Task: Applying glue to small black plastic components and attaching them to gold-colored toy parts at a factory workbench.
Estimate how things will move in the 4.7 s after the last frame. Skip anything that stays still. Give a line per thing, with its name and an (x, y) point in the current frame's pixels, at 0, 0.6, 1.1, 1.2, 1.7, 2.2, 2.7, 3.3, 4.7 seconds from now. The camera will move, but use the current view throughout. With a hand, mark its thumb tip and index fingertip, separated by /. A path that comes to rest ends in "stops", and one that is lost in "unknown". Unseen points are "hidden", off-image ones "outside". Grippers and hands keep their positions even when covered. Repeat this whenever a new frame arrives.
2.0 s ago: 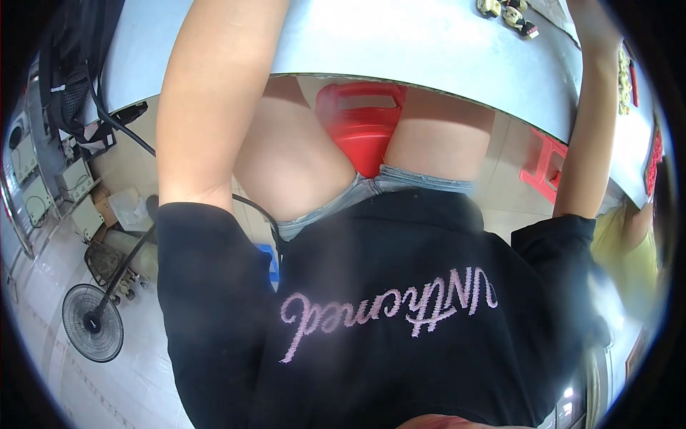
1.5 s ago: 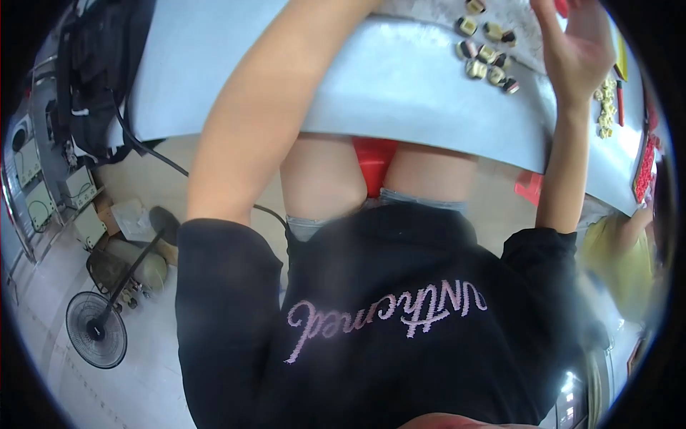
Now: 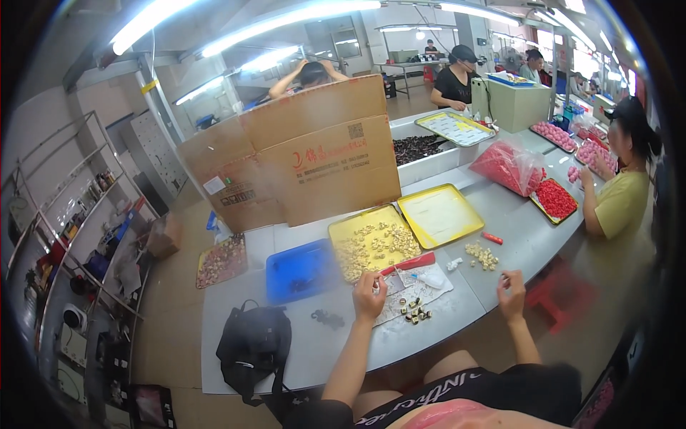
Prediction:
left hand: (383, 279)/(381, 278) (374, 278)/(373, 277) (363, 278)/(361, 280) (361, 278)/(360, 280) (365, 277)/(364, 282) (364, 277)/(365, 279) (363, 276)/(363, 278) (365, 276)/(364, 279) (373, 276)/(372, 277)

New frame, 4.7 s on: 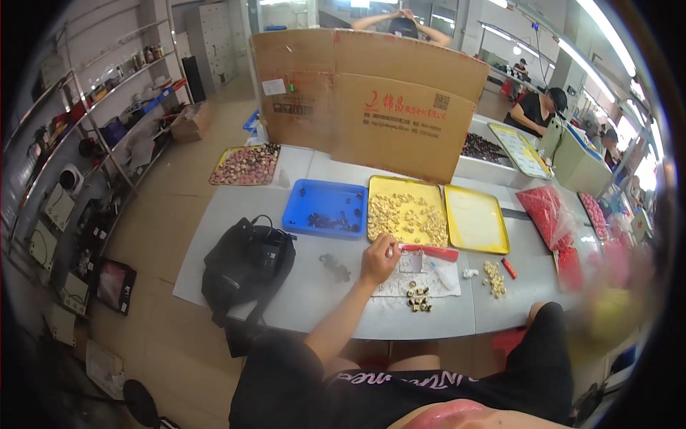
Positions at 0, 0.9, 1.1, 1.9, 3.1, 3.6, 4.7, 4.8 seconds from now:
gold toy part: hidden hidden hidden (545, 301) hidden hidden (460, 239) (459, 239)
small black plastic component: (389, 251) hidden hidden (384, 245) (386, 252) (390, 254) (402, 262) (403, 262)

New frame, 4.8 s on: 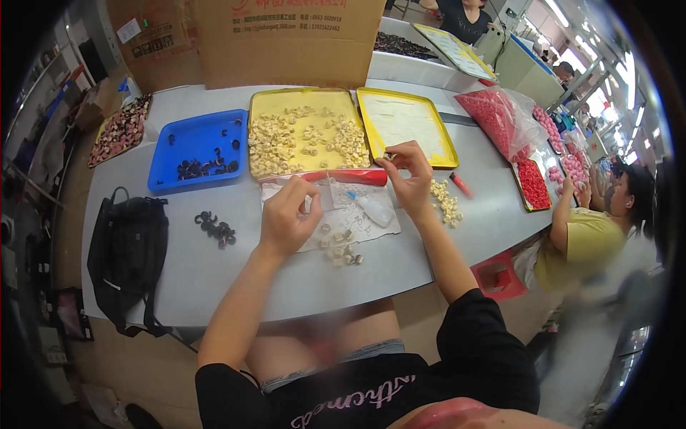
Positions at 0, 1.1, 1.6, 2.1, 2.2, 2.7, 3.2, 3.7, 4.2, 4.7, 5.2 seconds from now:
gold toy part: (387, 157) (349, 205) (349, 208) (349, 208) (349, 208) stops
left hand: (317, 199)/(314, 197) (343, 220)/(346, 204) (345, 216)/(346, 203) (342, 216)/(344, 203) (342, 217)/(344, 203) (343, 220)/(345, 202) (338, 219)/(343, 202) stops
right hand: (379, 162)/(389, 154) (346, 211)/(344, 200) (345, 214)/(346, 207) (345, 215)/(345, 206) (345, 215)/(344, 207) (345, 213)/(344, 207) stops

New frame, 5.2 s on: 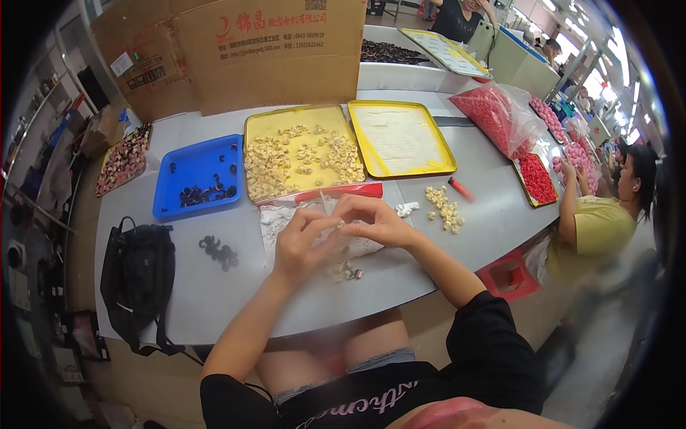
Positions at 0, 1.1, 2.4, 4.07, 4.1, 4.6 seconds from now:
white glue bottle with blue tip: hidden hidden (363, 241) (368, 220) (366, 219) (385, 196)
left hand: (335, 233)/(336, 220) (333, 232)/(338, 218) (340, 233)/(340, 219) (280, 200)/(282, 194) (273, 197)/(275, 190) (201, 249)/(202, 234)
right hand: (342, 231)/(335, 223) (340, 228)/(335, 220) (351, 229)/(343, 221) (369, 226)/(375, 198) (371, 228)/(377, 201) (389, 207)/(391, 191)

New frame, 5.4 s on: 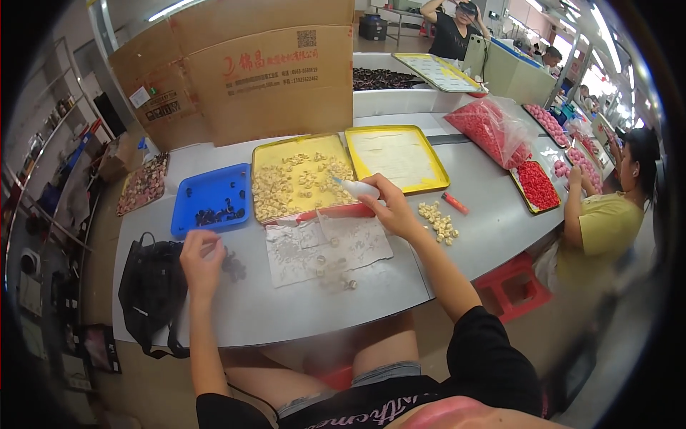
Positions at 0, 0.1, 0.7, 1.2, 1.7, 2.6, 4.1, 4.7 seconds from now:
white glue bottle with blue tip: (360, 190) (361, 190) (370, 195) (361, 206) (358, 209) (360, 209) stops
small black plastic component: hidden (229, 233) (316, 246) (328, 242) (329, 241) hidden hidden (332, 245)
left hand: (220, 244)/(218, 239) (244, 231)/(242, 225) (324, 248)/(322, 239) (330, 250)/(324, 235) (331, 250)/(326, 235) unknown
right hand: (361, 198)/(362, 188) (363, 194)/(361, 186) (385, 179)/(369, 186) (368, 194)/(359, 202) (362, 199)/(356, 206) (362, 200)/(357, 206) (367, 198)/(360, 204) (369, 197)/(363, 203)

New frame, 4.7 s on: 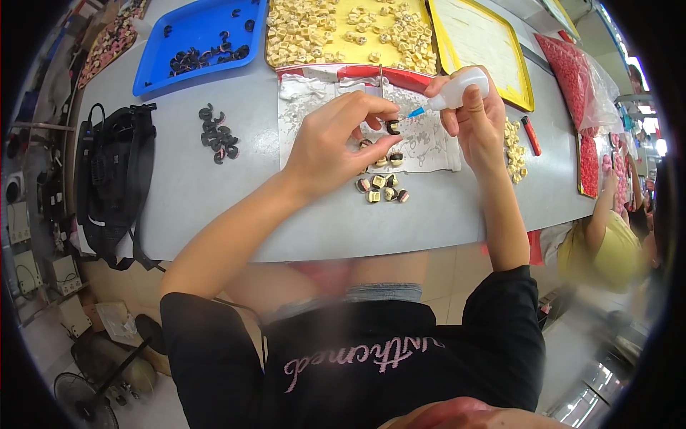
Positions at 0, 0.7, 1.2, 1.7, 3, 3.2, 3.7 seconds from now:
white glue bottle with blue tip: (458, 90) (455, 87) (483, 66) hidden hidden hidden hidden
small black plastic component: (392, 127) (388, 125) (365, 116) (366, 111) (358, 106) (374, 104) (344, 106)
gold toy part: hidden hidden hidden hidden (398, 73) (388, 78) (371, 91)
left hand: (391, 140)/(394, 113) (390, 138)/(388, 113) (362, 126)/(359, 103) (363, 122)/(365, 100) (368, 118)/(366, 95) (370, 117)/(368, 95) (356, 119)/(354, 96)
right hand: (479, 82)/(455, 83) (476, 81)/(451, 81) (482, 63)/(483, 60) (427, 147)/(444, 133) (411, 82)/(413, 66) (400, 88)/(398, 74) (387, 97)/(385, 80)

